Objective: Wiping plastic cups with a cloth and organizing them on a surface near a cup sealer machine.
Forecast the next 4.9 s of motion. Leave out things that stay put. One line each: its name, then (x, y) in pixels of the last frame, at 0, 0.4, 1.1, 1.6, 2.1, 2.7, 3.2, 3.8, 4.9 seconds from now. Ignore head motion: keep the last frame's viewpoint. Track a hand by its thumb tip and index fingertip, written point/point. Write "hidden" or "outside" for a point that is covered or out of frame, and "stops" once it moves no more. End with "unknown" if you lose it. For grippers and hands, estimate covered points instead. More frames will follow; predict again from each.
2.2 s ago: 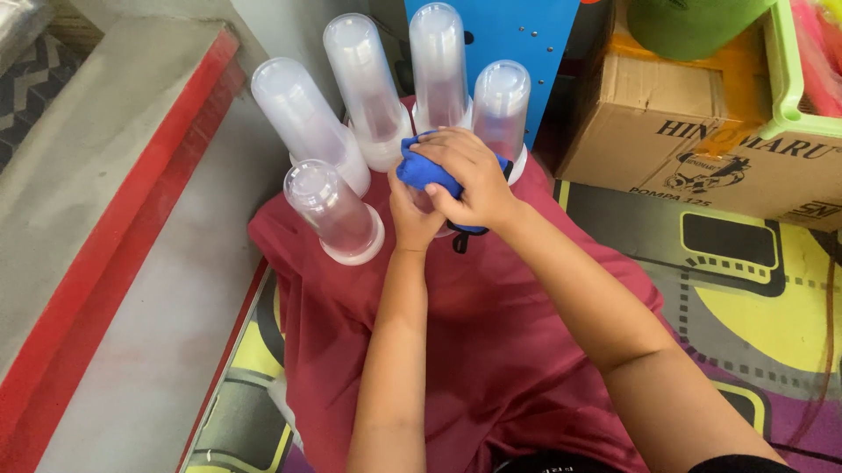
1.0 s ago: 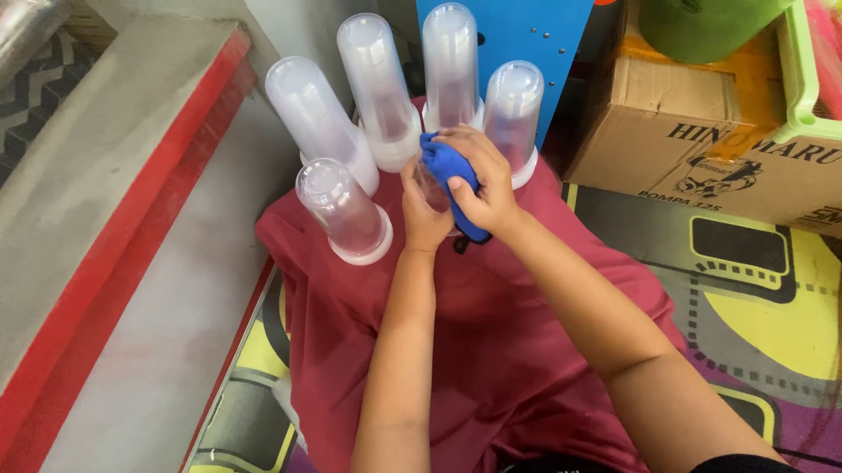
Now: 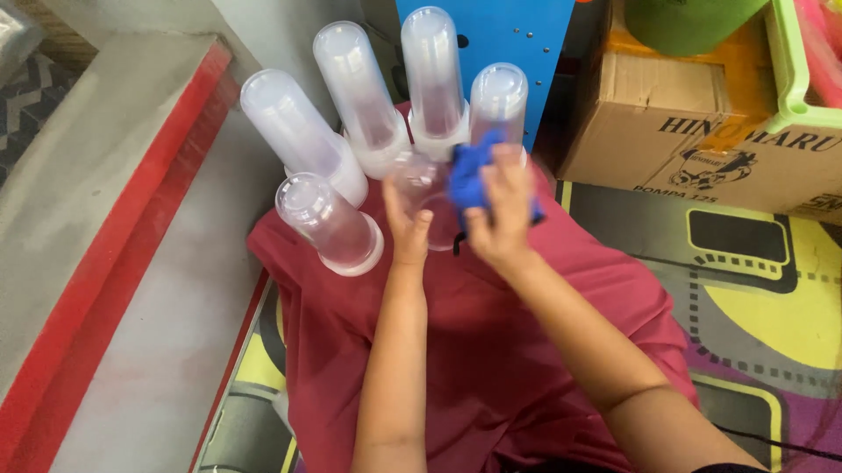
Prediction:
clear plastic cup: (424, 194) (412, 181) (409, 175) (400, 183) (397, 181) (412, 187) (414, 182) (415, 188) (398, 178)
blue cloth with black trim: (479, 177) (443, 194) (443, 180) (440, 183) (435, 176) (447, 187) (448, 178) (446, 186) (438, 190)
left hand: (442, 212)/(402, 157) (428, 202)/(390, 167) (437, 191)/(385, 165) (415, 192)/(371, 171) (439, 192)/(377, 162) (433, 203)/(391, 171) (432, 195)/(394, 166) (431, 200)/(387, 169) (428, 190)/(376, 173)
right hand: (465, 214)/(481, 165) (445, 223)/(452, 166) (435, 212)/(443, 158) (441, 196)/(447, 161) (439, 213)/(441, 170) (448, 192)/(444, 152) (454, 197)/(455, 152) (452, 191)/(448, 153) (444, 205)/(440, 162)

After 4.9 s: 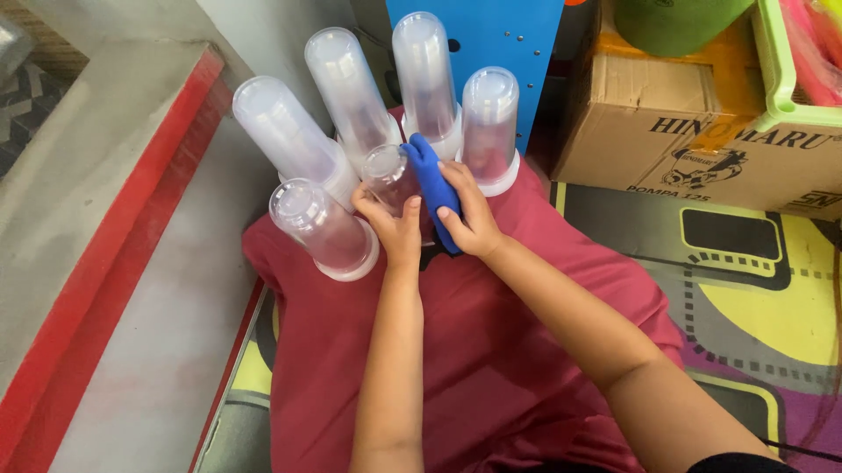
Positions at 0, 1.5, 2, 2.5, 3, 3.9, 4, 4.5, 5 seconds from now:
clear plastic cup: (392, 181) (419, 201) (412, 216) (409, 196) (398, 198) (414, 175) (412, 175) (392, 167) (450, 227)
blue cloth with black trim: (433, 192) (432, 173) (436, 175) (445, 190) (444, 199) (452, 194) (453, 195) (443, 191) (435, 188)
left hand: (422, 193)/(370, 176) (457, 215)/(390, 181) (446, 199)/(379, 217) (446, 207)/(374, 192) (432, 199)/(361, 187) (426, 214)/(374, 159) (425, 215)/(375, 163) (422, 208)/(391, 159) (468, 247)/(401, 200)
right hand: (438, 207)/(434, 164) (444, 189)/(433, 156) (447, 185)/(443, 150) (447, 177)/(432, 158) (443, 186)/(433, 163) (462, 190)/(458, 152) (462, 188)/(457, 150) (450, 217)/(451, 169) (455, 184)/(440, 165)

